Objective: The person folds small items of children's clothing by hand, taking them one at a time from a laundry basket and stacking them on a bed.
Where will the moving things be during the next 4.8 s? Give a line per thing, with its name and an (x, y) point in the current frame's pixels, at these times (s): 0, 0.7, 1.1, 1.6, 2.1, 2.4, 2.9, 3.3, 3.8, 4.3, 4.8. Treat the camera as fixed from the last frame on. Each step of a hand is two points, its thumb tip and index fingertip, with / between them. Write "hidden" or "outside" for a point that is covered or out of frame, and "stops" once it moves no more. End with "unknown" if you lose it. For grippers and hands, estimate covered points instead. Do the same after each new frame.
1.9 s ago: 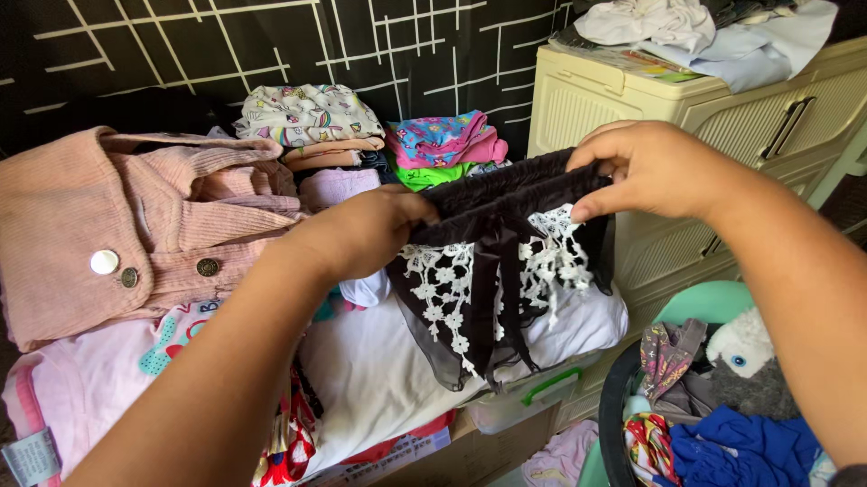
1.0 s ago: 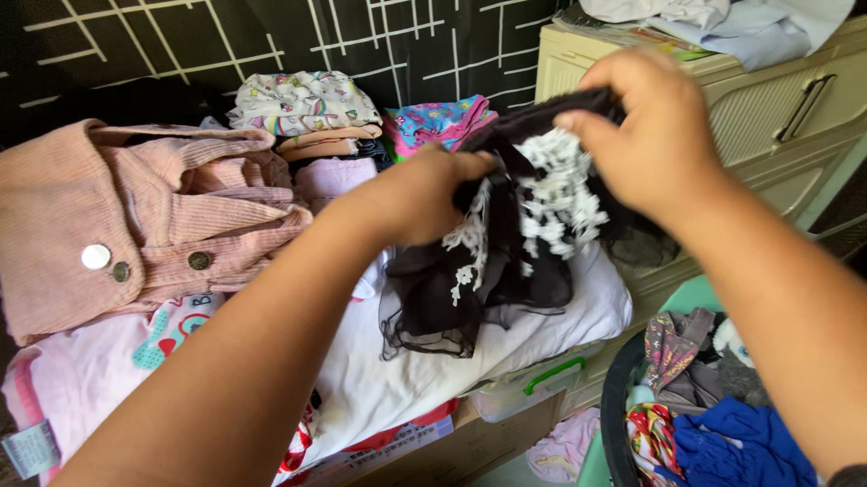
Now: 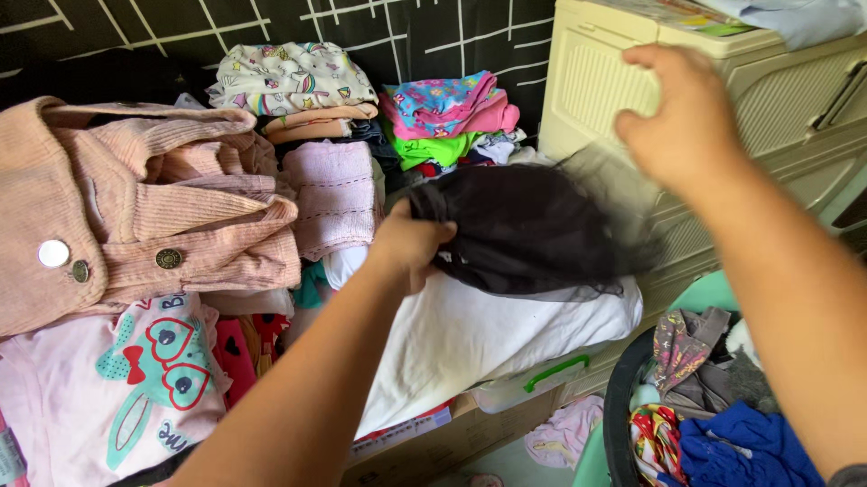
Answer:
black tulle skirt with white lace: (528, 230) (517, 230) (523, 229) (522, 229) (523, 236) (523, 232) (520, 239) (516, 239) (524, 219) (514, 225) (496, 239)
left hand: (455, 218)/(443, 189) (447, 249)/(430, 208) (436, 265)/(427, 219) (433, 268)/(421, 224) (432, 269)/(421, 224) (430, 269)/(416, 228) (428, 271)/(415, 229) (427, 271)/(416, 230) (430, 269)/(420, 225) (432, 269)/(421, 234) (433, 259)/(418, 229)
right hand: (611, 118)/(623, 56) (558, 139)/(570, 133) (545, 136)/(538, 150) (538, 125)/(529, 147) (542, 140)/(538, 149) (555, 135)/(552, 141) (558, 151)/(555, 153) (559, 144)/(556, 153) (469, 231)/(453, 191) (473, 241)/(474, 186) (514, 255)/(542, 180)

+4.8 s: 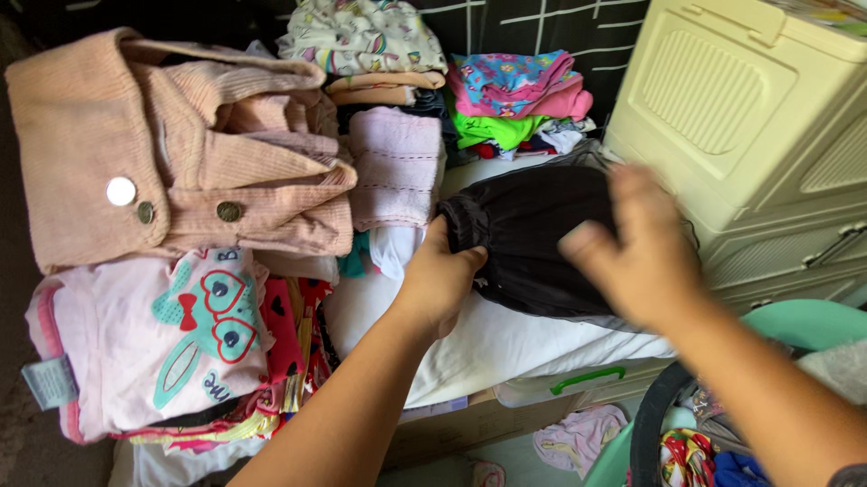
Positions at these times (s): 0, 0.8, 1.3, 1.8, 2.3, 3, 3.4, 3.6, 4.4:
black tulle skirt with white lace: (555, 237) (591, 232) (587, 243) (615, 239) (591, 263) outside outside outside (185, 11)
left hand: (485, 248)/(471, 214) (558, 223)/(583, 190) (567, 244)/(572, 210) (552, 248)/(490, 132) (519, 227)/(544, 237) outside outside (99, 6)/outside (173, 11)/outside
right hand: (572, 257)/(618, 181) (608, 242)/(607, 216) (554, 332)/(577, 254) (709, 219)/(679, 197) (673, 212)/(638, 210) outside outside outside (200, 14)/outside

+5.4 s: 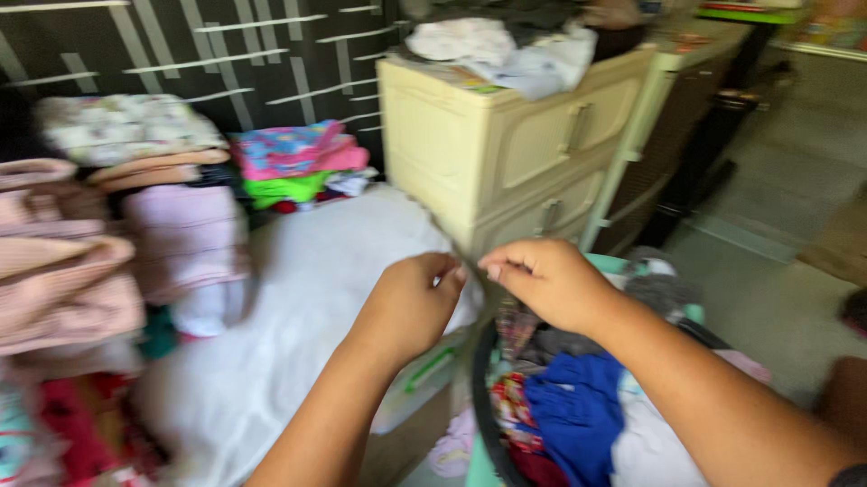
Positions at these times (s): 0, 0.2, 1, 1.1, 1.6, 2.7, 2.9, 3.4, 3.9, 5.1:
maroon underwear: (539, 467) (539, 467) (539, 467) (539, 467) (539, 467) (539, 467) (539, 467) (539, 467) (539, 467) (599, 461)
royal blue garment: (576, 413) (576, 413) (599, 389) (600, 395) (653, 418) (687, 440) (681, 426) (707, 417) (707, 417) (686, 415)
red polka-dot and yellow garment: (515, 409) (515, 409) (515, 409) (515, 409) (515, 409) (608, 416) (617, 381) (655, 373) (677, 351) (685, 313)
small white garment: hidden hidden hidden hidden hidden hidden hidden (572, 397) (669, 356) (688, 359)
left hand: (461, 271)/(458, 270) (534, 312)/(524, 312) (607, 452)/(554, 406) (607, 449)/(575, 420) (621, 407)/(592, 393) (649, 382)/(639, 379) (574, 380)/(519, 367) (607, 416)/(555, 411) (687, 361)/(657, 358) (624, 400)/(622, 391)
right hand: (495, 271)/(485, 268) (588, 312)/(575, 308) (711, 424)/(685, 399) (705, 433)/(677, 399) (693, 449)/(660, 398) (664, 406)/(633, 359) (675, 373)/(660, 354) (715, 361)/(703, 342) (714, 425)/(679, 330) (694, 376)/(686, 315)

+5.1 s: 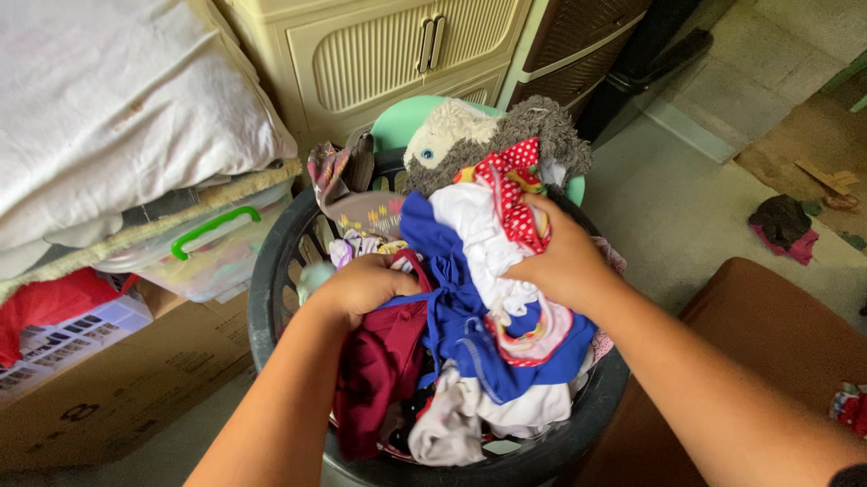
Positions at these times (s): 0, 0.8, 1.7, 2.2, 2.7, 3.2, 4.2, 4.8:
maroon underwear: (379, 363) (339, 272) (412, 151) outside outside outside outside outside
light blue printed underwear: hidden (357, 153) (356, 217) (362, 269) stops
royal blue garment: (467, 318) (459, 337) (475, 396) (475, 396) (475, 396) (475, 396) hidden hidden
red polka-dot and yellow garment: (515, 196) (504, 220) (563, 304) (563, 304) (563, 304) (563, 304) hidden hidden
small white garment: (485, 250) (492, 284) (514, 289) (514, 289) (514, 289) (514, 289) (514, 289) hidden
black cherry-print garment: hidden (404, 330) (426, 335) (410, 348) stops
left hand: (417, 298)/(425, 288) (381, 174)/(384, 143) (309, 128)/(310, 127) (382, 130)/(374, 85) outside outside outside outside
right hand: (504, 275)/(522, 200) (510, 268)/(500, 191) (530, 121)/(514, 117) outside outside (471, 18)/outside outside outside

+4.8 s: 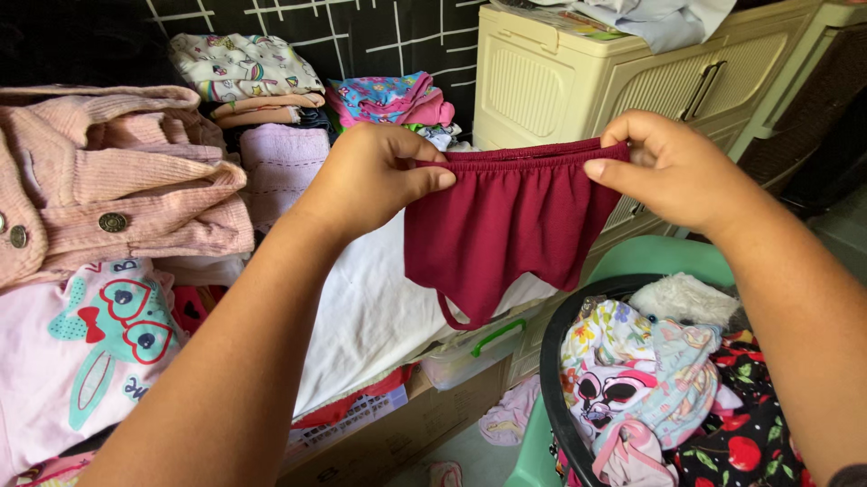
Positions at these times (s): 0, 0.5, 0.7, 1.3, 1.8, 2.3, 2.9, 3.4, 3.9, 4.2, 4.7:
maroon underwear: (504, 223) (508, 210) (534, 203) (430, 157) (425, 126) (429, 104) (399, 79) (391, 74) (390, 90) stops
left hand: (449, 181)/(443, 172) (431, 185)/(428, 173) (454, 230)/(502, 203) (438, 132)/(436, 109) (383, 91)/(393, 63) (380, 97)/(370, 98) (359, 77)/(352, 73) (392, 101)/(367, 74) (438, 125)/(438, 109) (523, 214)/(528, 214) (629, 320)/(619, 318)
right hand: (598, 168)/(600, 154) (560, 141)/(558, 123) (559, 131)/(560, 113) (500, 180)/(503, 154) (508, 130)/(474, 126) (471, 79)/(472, 70) (425, 64)/(440, 38) (393, 88)/(391, 68) (448, 135)/(447, 113) (559, 250)/(554, 240) (665, 339)/(666, 309)

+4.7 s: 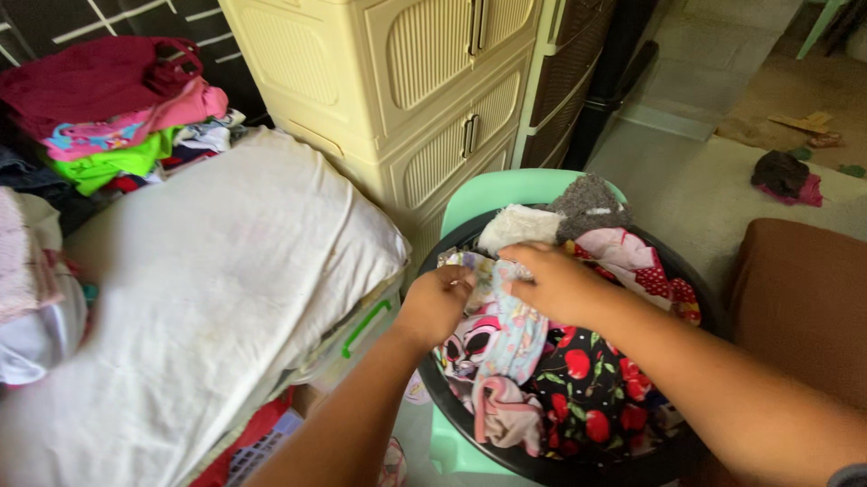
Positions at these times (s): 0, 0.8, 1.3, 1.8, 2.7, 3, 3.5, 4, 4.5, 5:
light blue printed underwear: (515, 325) (622, 236) (610, 261) (635, 264) (599, 258) (607, 312) (657, 286) (625, 254) (681, 254) (630, 300)
left hand: (471, 282)/(467, 279) (559, 306)/(548, 293) (539, 217)/(548, 220) (577, 254)/(571, 242) (522, 197)/(555, 206) (574, 232)/(560, 223) (627, 219)/(625, 218) (607, 287)/(569, 261) (694, 283)/(668, 282) (524, 201)/(535, 213)
right hand: (507, 289)/(503, 258) (652, 138)/(641, 139) (583, 271)/(567, 233) (597, 248)/(577, 234) (581, 256)/(595, 247) (578, 259)/(567, 244) (588, 220)/(576, 216) (562, 232)/(549, 231) (616, 195)/(576, 205) (568, 240)/(549, 252)

